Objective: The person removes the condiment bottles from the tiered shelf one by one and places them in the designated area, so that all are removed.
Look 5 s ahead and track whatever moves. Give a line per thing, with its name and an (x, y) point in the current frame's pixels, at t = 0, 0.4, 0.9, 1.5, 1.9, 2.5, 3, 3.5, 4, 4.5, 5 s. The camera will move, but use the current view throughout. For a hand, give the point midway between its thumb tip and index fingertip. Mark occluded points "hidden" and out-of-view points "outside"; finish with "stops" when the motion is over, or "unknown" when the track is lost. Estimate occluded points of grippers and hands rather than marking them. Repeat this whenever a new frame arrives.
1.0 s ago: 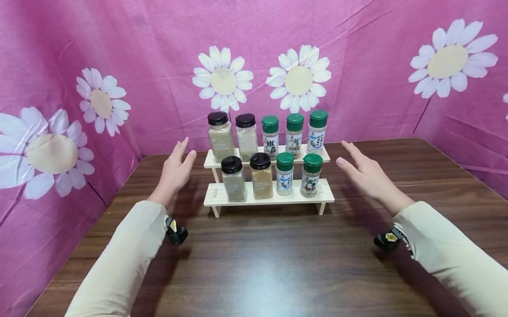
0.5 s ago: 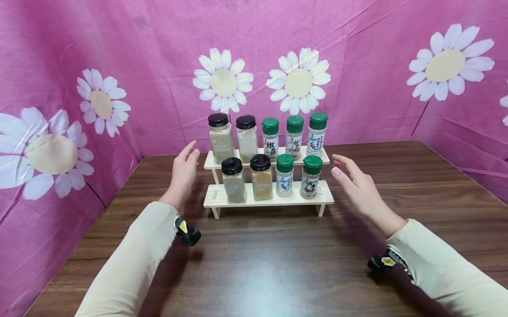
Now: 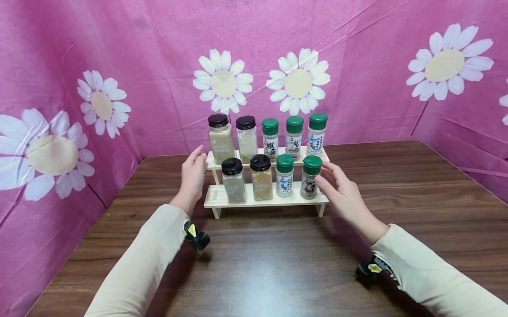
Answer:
green-capped spice bottle with dark label: (310, 177) (310, 177) (310, 177) (310, 177) (312, 176) (318, 170) (329, 161) (342, 150) (348, 145) (348, 150) (347, 154)
left hand: (206, 149) (211, 153) stops
right hand: (325, 171) (316, 173) (314, 177) (314, 177) (314, 175) (321, 167) (333, 157) (347, 146) (353, 143) (355, 148) (353, 152)

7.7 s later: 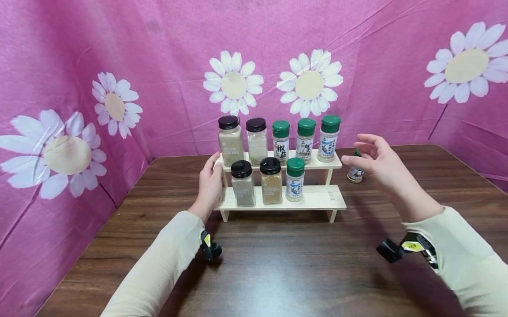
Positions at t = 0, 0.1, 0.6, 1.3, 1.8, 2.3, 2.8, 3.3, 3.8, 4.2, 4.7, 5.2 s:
green-capped spice bottle with blue label: (295, 180) (295, 180) (295, 180) (295, 180) (295, 179) (295, 180) (296, 178) (301, 173) (308, 166) (322, 160) (352, 148) (385, 138)
right hand: (358, 144) (351, 147) (325, 162) (305, 180) (299, 184) (298, 185) (299, 184) (303, 180) (311, 172) (324, 163) (355, 149) (389, 139)

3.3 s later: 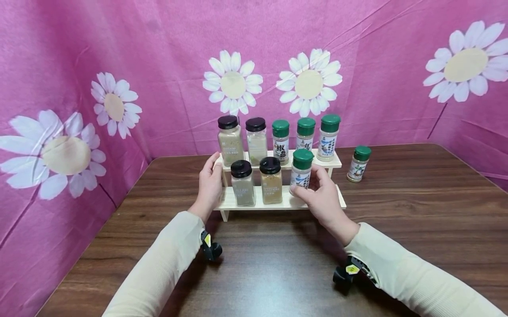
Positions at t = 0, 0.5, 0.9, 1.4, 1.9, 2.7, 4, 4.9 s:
green-capped spice bottle with blue label: (301, 173) (308, 165) (322, 160) (352, 147) (385, 137) (404, 139) (381, 163) (379, 164)
right hand: (303, 179) (311, 171) (324, 162) (355, 149) (388, 139) (407, 139) (388, 166) (393, 158)

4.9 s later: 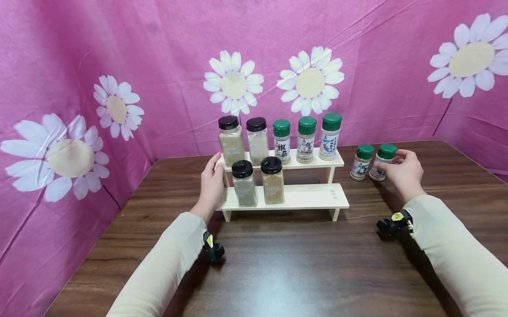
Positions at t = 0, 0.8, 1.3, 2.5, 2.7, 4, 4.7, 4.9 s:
right hand: (397, 156) (406, 126) (373, 125) (296, 169) (291, 176) (276, 186) stops

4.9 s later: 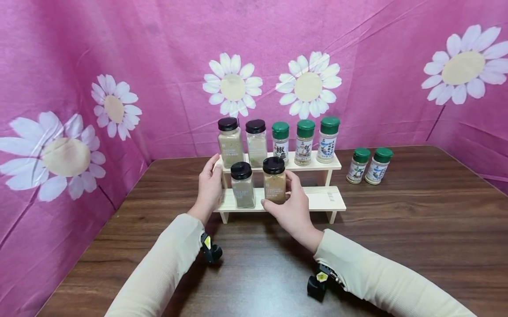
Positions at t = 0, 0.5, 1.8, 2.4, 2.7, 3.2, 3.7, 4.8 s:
black-capped square jar of brown spice: (275, 180) (283, 177) (333, 162) (366, 155) (383, 153) (412, 150) (421, 155) (406, 164)
right hand: (278, 186) (285, 182) (333, 168) (364, 162) (381, 159) (410, 155) (425, 159) (409, 172)

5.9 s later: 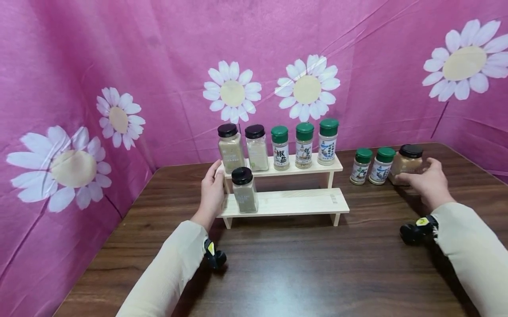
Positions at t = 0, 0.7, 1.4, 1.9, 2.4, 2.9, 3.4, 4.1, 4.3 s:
right hand: (424, 166) (422, 134) (353, 139) (299, 163) (267, 183) (248, 192) stops

